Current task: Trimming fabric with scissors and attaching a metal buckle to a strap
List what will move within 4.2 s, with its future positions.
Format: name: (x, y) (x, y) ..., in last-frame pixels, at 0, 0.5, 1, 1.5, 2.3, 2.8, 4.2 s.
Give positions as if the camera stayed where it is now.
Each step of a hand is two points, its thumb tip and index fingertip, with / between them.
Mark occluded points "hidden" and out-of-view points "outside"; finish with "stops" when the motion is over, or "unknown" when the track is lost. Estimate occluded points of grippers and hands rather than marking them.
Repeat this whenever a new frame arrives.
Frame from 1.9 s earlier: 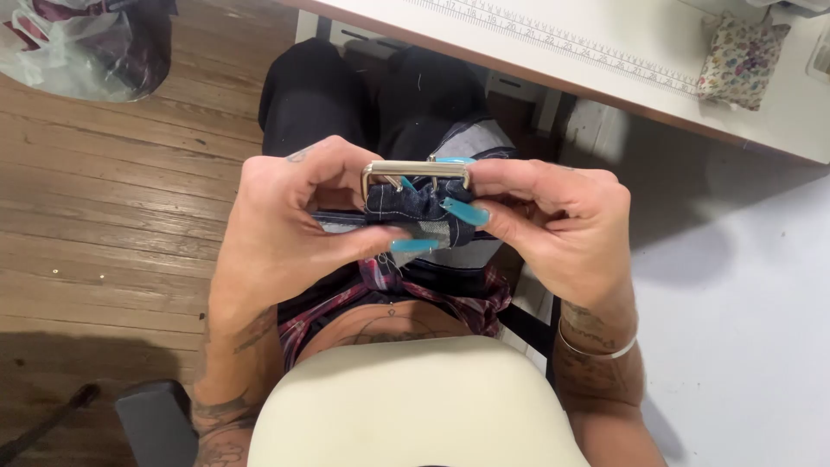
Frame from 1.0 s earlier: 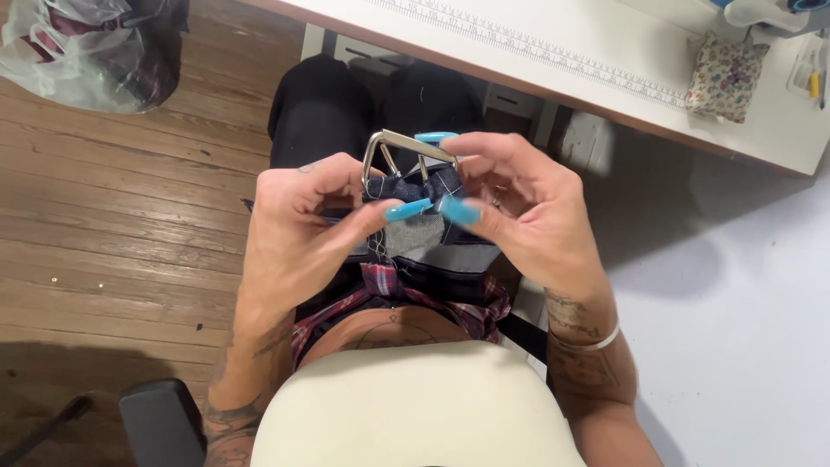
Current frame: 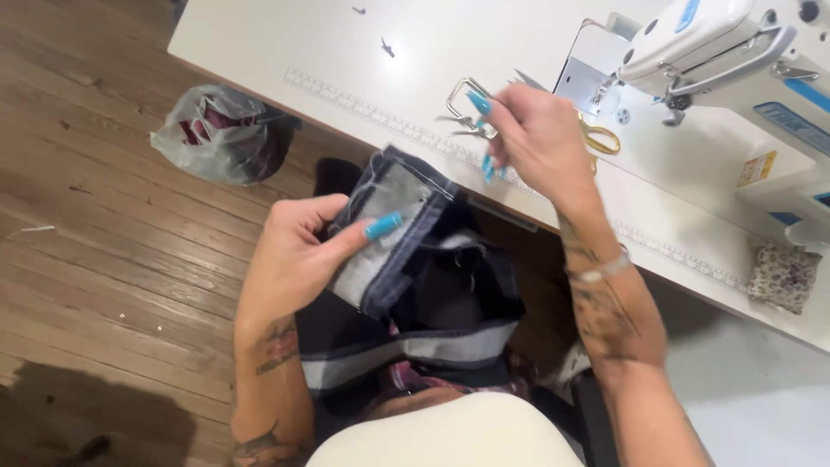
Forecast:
silver metal buckle: (472, 106) (475, 48) stops
long denim strap: (389, 240) (406, 192) (435, 193) (428, 189) (440, 197) (450, 181) (460, 200)
gold-handled scissors: (577, 127) (577, 127) (604, 123) (609, 139) (638, 214) (498, 251) (511, 240)
left hand: (386, 225)/(356, 252) (403, 169)/(357, 181) (425, 175)/(404, 187) (427, 175)/(400, 192) (436, 182)/(395, 195) (449, 166)/(425, 179) (462, 187)/(454, 199)
right hand: (484, 101)/(482, 125) (607, 183)/(618, 151) (626, 160)/(626, 131) (650, 175)/(650, 145) (641, 244)/(651, 255) (495, 304)/(487, 278) (502, 294)/(506, 288)

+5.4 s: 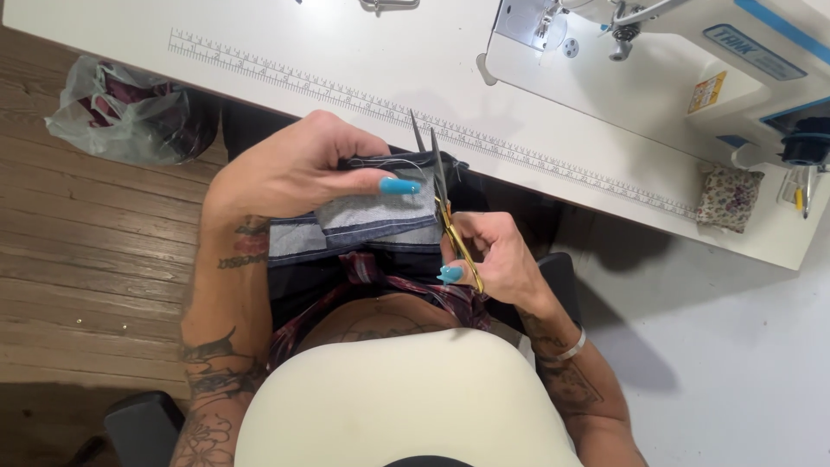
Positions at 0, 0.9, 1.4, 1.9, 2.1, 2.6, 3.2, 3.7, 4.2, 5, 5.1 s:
long denim strap: (376, 208) (442, 214) (475, 217) (491, 176) (466, 176) (454, 181) (465, 166) (495, 158) (485, 175) (453, 185) (420, 177)
gold-handled scissors: (444, 208) (651, 207) (648, 165) (580, 47) (580, 47) outside outside stops
right hand: (433, 277)/(454, 269) (625, 239)/(646, 244) (630, 202)/(655, 183) (568, 145)/(570, 138) (540, 142)/(541, 141) (557, 136)/(550, 133) (544, 133)/(552, 128) (557, 153)/(562, 131) (553, 166)/(562, 137) (525, 175)/(554, 134) (518, 172)/(545, 127)

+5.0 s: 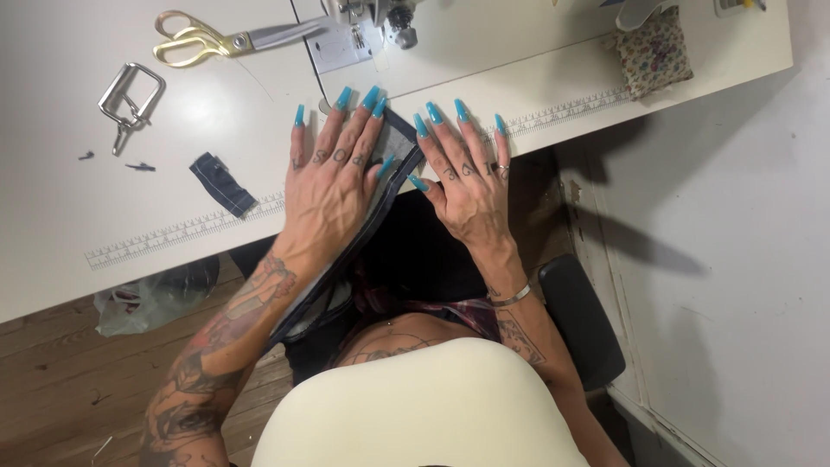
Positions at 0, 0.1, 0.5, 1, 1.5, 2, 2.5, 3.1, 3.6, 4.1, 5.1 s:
long denim strap: (357, 233) (322, 249) (251, 193) (231, 173) (229, 167) (229, 169) (227, 174) (256, 207) (254, 251) (258, 250) (245, 224)
left hand: (381, 166)/(378, 115) (371, 149)/(376, 99) (325, 103)/(341, 66) (316, 85)/(339, 57) (329, 68)/(331, 51) (308, 62)/(341, 58) (305, 59)/(337, 52) (329, 111)/(345, 72) (336, 129)/(334, 99) (319, 137)/(331, 109) (310, 103)/(323, 79)
right hand: (413, 185)/(416, 132) (404, 188)/(403, 133) (364, 157)/(374, 112) (362, 144)/(374, 103) (358, 136)/(373, 93) (360, 132)/(373, 89) (360, 129)/(372, 87) (371, 146)/(382, 98) (363, 146)/(379, 100) (367, 152)/(383, 108) (365, 132)/(370, 84)

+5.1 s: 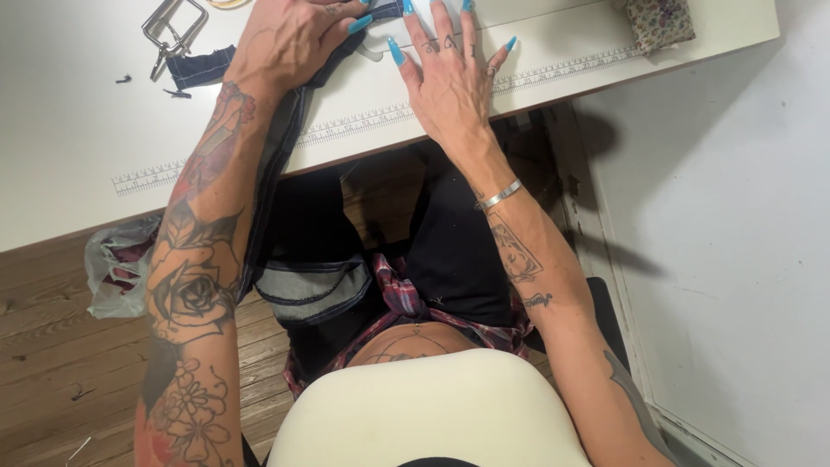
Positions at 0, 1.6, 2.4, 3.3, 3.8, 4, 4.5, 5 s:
long denim strap: (279, 149) hidden (303, 74) (316, 148) (311, 183) (334, 197) (290, 275) (351, 190)
gold-handled scissors: (231, 3) (231, 3) (231, 3) (231, 3) outside outside (238, 27) (464, 142)
right hand: (402, 59)/(410, 11) (427, 84)/(449, 27) (525, 100)/(525, 70) (495, 81)/(485, 65) (263, 15)/(233, 18) (231, 43)/(197, 46) (380, 18)/(329, 6) (461, 159)/(469, 174)

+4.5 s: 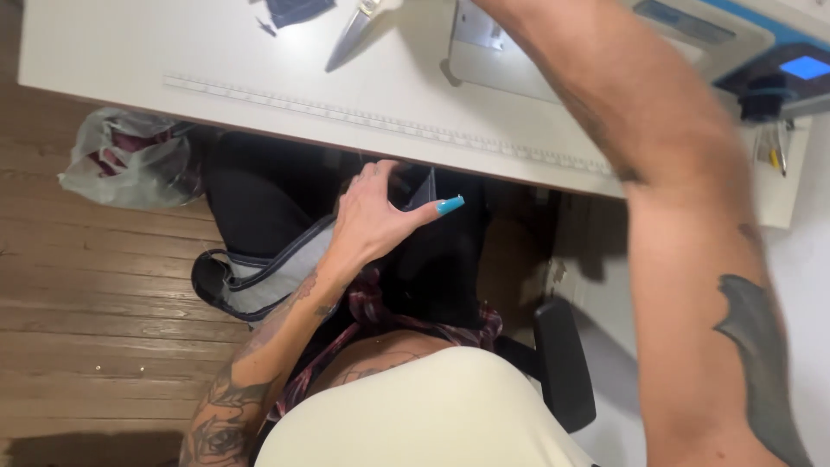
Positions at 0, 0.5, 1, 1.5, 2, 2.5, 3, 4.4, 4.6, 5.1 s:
long denim strap: (305, 253) (397, 203) (390, 208) (355, 195) (185, 341) (335, 291) (323, 270) (341, 270) stops
gold-handled scissors: (363, 16) (508, 202) (451, 189) (484, 170) (383, 130) (483, 254) (413, 267) (418, 254) (422, 255) (425, 258)
left hand: (449, 208)/(402, 172) (404, 162)/(400, 190) (390, 162)/(385, 187) (332, 152)/(344, 186) outside/(58, 358) (283, 242)/(285, 272) (312, 265)/(306, 249) (322, 262)/(329, 256) (324, 262)/(326, 255) (337, 263)/(310, 296)
right hand: (505, 79)/(469, 49) (505, 222)/(505, 237) (457, 215)/(470, 230) (473, 202)/(484, 202) (335, 257)/(362, 182) (468, 299)/(489, 278) (437, 301)/(444, 288) (437, 266)/(470, 264) (444, 270)/(475, 265) (447, 272)/(477, 271)

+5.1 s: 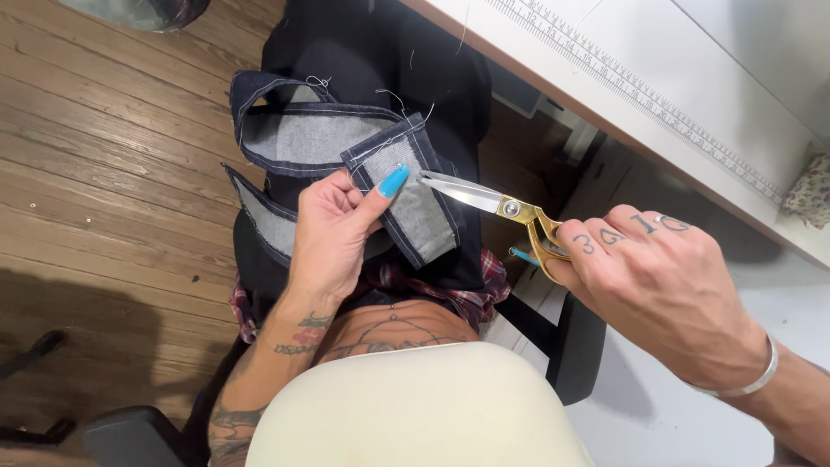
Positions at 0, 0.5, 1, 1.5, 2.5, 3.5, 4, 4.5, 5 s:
long denim strap: (406, 195) (409, 197) (408, 199) (409, 200) (423, 199) (436, 193) (431, 188) (421, 174) (432, 185)
gold-handled scissors: (511, 208) (513, 212) (515, 219) (517, 220) (519, 233) (523, 229) (498, 222) (527, 231) (537, 218)
left hand: (396, 180)/(350, 215) (393, 183)/(357, 215) (395, 186)/(352, 216) (393, 185)/(351, 219) (416, 188)/(363, 239) (423, 205)/(428, 167) (406, 199)/(414, 158) (382, 161)/(401, 154) (399, 168)/(399, 200)
right hand: (542, 237)/(589, 250) (543, 247)/(592, 259) (545, 248)/(591, 262) (554, 241)/(596, 273) (550, 268)/(589, 283) (559, 272)/(623, 280) (519, 267)/(548, 275) (549, 290)/(614, 285) (567, 275)/(611, 270)

